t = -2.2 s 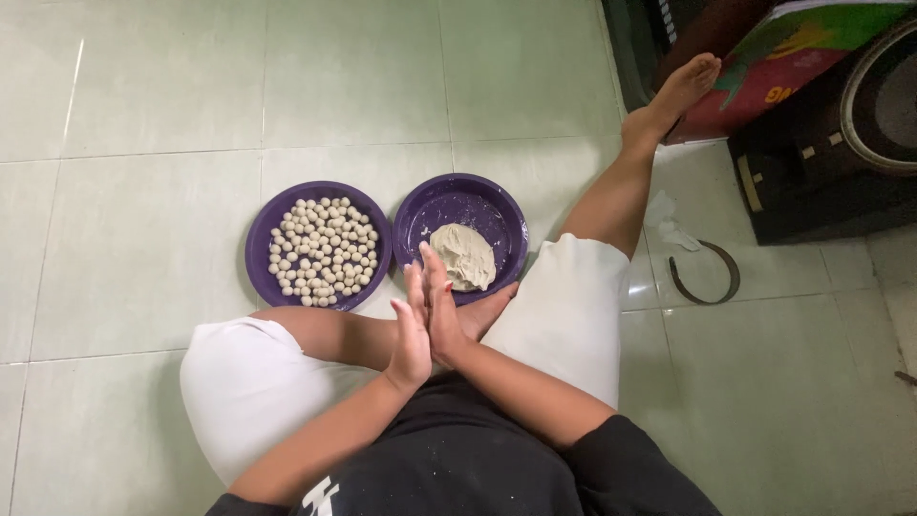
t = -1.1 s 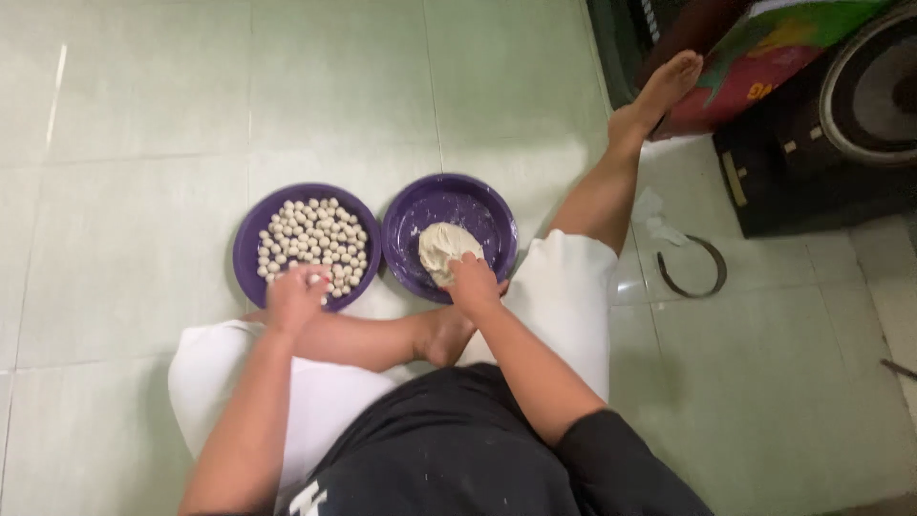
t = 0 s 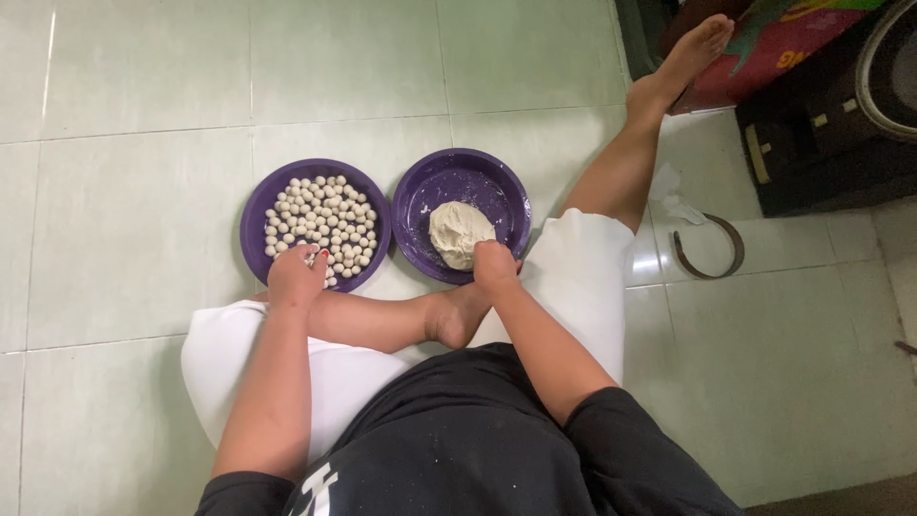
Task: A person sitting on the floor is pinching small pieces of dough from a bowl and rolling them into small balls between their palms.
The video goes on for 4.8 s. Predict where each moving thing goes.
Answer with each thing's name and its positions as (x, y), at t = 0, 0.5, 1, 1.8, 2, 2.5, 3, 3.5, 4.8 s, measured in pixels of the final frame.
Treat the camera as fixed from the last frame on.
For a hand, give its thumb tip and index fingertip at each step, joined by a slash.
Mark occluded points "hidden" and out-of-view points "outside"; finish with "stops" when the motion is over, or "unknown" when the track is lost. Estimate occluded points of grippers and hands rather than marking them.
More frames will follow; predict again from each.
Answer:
small dough piece: hidden hidden (475, 242) (430, 269) (424, 274) hidden hidden hidden hidden
left hand: (322, 254)/(313, 249) (320, 256)/(317, 251) (326, 255)/(322, 250) (428, 271)/(425, 269) (419, 267)/(416, 269) (390, 237)/(424, 233) (399, 249)/(415, 226) (404, 257)/(429, 239) (395, 269)/(408, 239)
right hand: (485, 265)/(484, 261) (481, 259)/(484, 253) (473, 251)/(475, 236) (428, 268)/(427, 269) (422, 278)/(419, 262) (422, 273)/(413, 262) (447, 242)/(430, 213) (447, 274)/(427, 228) unknown

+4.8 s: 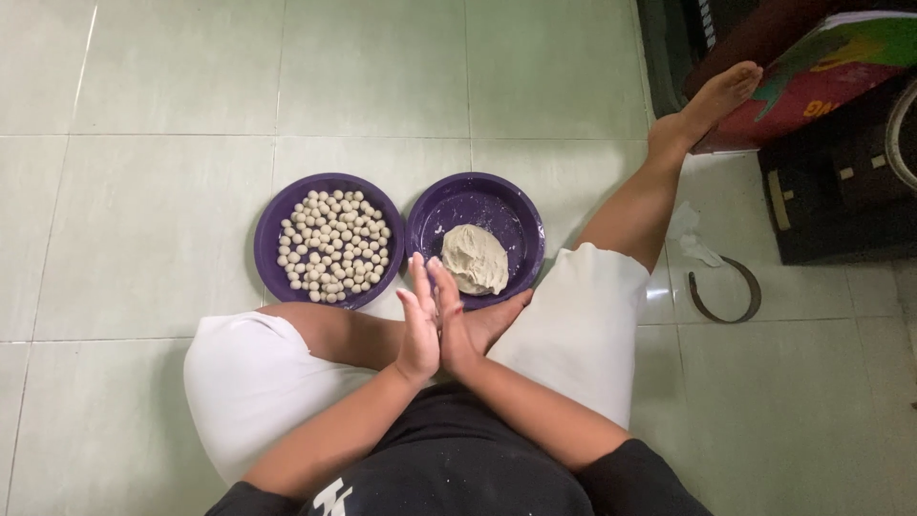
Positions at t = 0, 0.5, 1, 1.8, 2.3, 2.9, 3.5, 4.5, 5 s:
left hand: (400, 291)/(415, 260) (406, 294)/(420, 263) (406, 291)/(419, 258) (404, 284)/(419, 251) (394, 279)/(415, 241) (407, 287)/(423, 251) stops

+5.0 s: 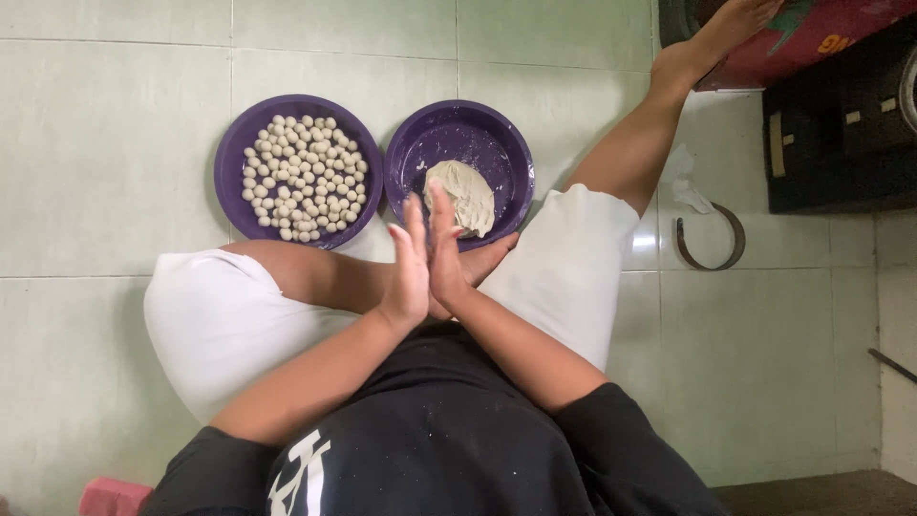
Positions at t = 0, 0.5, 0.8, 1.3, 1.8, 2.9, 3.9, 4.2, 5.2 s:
left hand: (385, 222)/(407, 185) (378, 212)/(393, 212) (305, 185)/(319, 181) (307, 186)/(318, 182) (322, 187)/(328, 183) (373, 204)/(409, 210) (346, 191)/(402, 189) (337, 192)/(396, 192) (375, 194)/(396, 193)
right hand: (397, 252)/(393, 212) (431, 215)/(420, 186) (454, 203)/(439, 185) (463, 222)/(468, 199) (448, 230)/(451, 214) (393, 256)/(387, 248) (441, 221)/(446, 216) (383, 267)/(367, 233) (415, 235)/(416, 233)

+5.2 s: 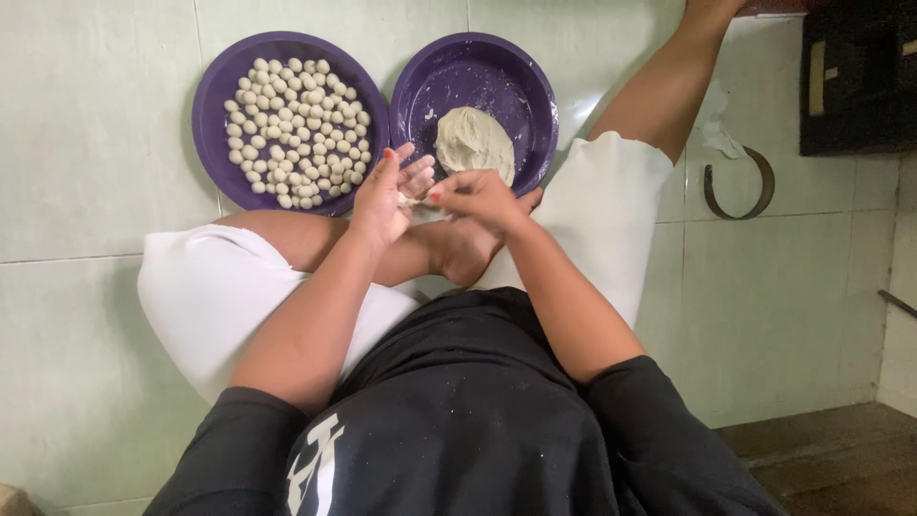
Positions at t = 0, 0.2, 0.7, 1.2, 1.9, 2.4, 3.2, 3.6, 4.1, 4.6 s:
small dough piece: (405, 202) (392, 189) (391, 191) (389, 192) hidden hidden hidden hidden hidden hidden
left hand: (385, 148)/(407, 146) (358, 137)/(398, 132) (358, 136)/(404, 131) (351, 140)/(388, 135) (395, 171)/(405, 147) (376, 165)/(425, 152) (392, 157)/(434, 161) (395, 162)/(436, 168) (397, 157)/(436, 165) (399, 150)/(437, 159)
right hand: (436, 195)/(436, 192) (480, 152)/(478, 144) (398, 209)/(399, 189) (469, 156)/(467, 150) (422, 200)/(399, 151) (432, 192)/(407, 147) (423, 179)/(398, 136) (445, 182)/(420, 140) (438, 186)/(409, 132) (439, 199)/(413, 149)

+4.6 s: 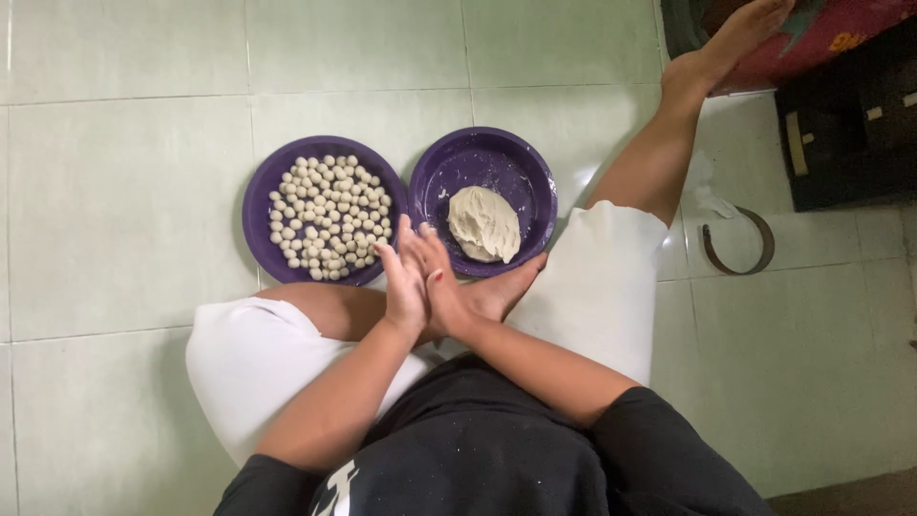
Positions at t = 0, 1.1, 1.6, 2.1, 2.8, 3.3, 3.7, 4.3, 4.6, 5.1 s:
left hand: (414, 231)/(447, 237) (423, 238)/(448, 250) (429, 245)/(450, 258) (402, 241)/(422, 254) (279, 223)/(280, 226) (309, 235)/(297, 226) (313, 231)/(311, 223) (315, 231)/(314, 224) (319, 233)/(318, 227) (353, 245)/(353, 238)
right hand: (448, 272)/(426, 229) (443, 277)/(411, 228) (449, 261)/(426, 225) (426, 255)/(420, 221) (494, 217)/(494, 201) (479, 231)/(487, 210) (468, 246)/(472, 227) (481, 230)/(483, 232) (476, 237)/(480, 227) (480, 238)/(484, 237)

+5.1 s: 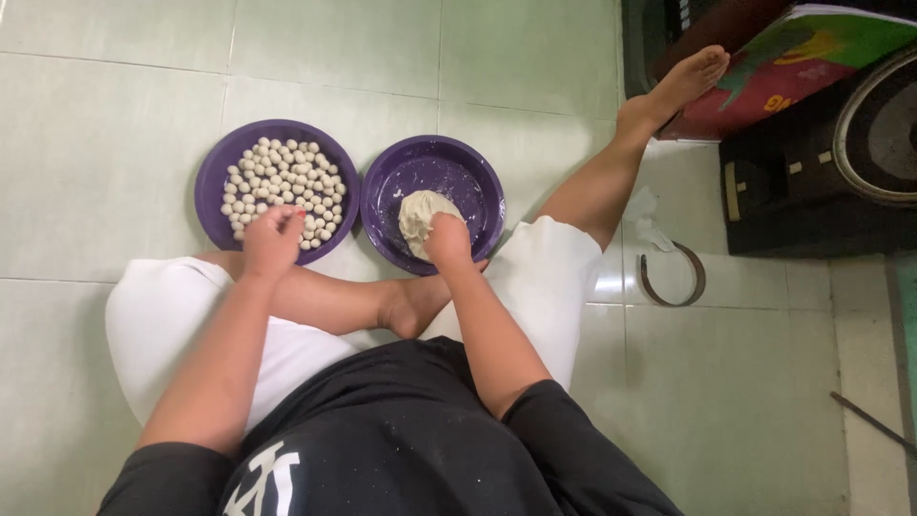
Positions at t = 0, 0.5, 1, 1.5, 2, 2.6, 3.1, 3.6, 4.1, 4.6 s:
small dough piece: hidden (403, 217) (383, 214) hidden hidden hidden hidden hidden hidden hidden
left hand: (299, 216)/(302, 210) (366, 188)/(391, 190) (342, 171)/(400, 175) (377, 190)/(403, 186) (399, 197)/(423, 191) (393, 188)/(420, 180) (389, 196)/(419, 187) (393, 210)/(425, 199) (383, 203)/(417, 192) (376, 196)/(413, 185)
right hand: (431, 234)/(436, 233) (408, 221)/(410, 204) (383, 225)/(386, 213) (430, 202)/(412, 197) (450, 212)/(421, 170) (443, 238)/(401, 186) (441, 222)/(408, 182) (453, 216)/(422, 171) (439, 239)/(402, 185) (440, 237)/(399, 188)

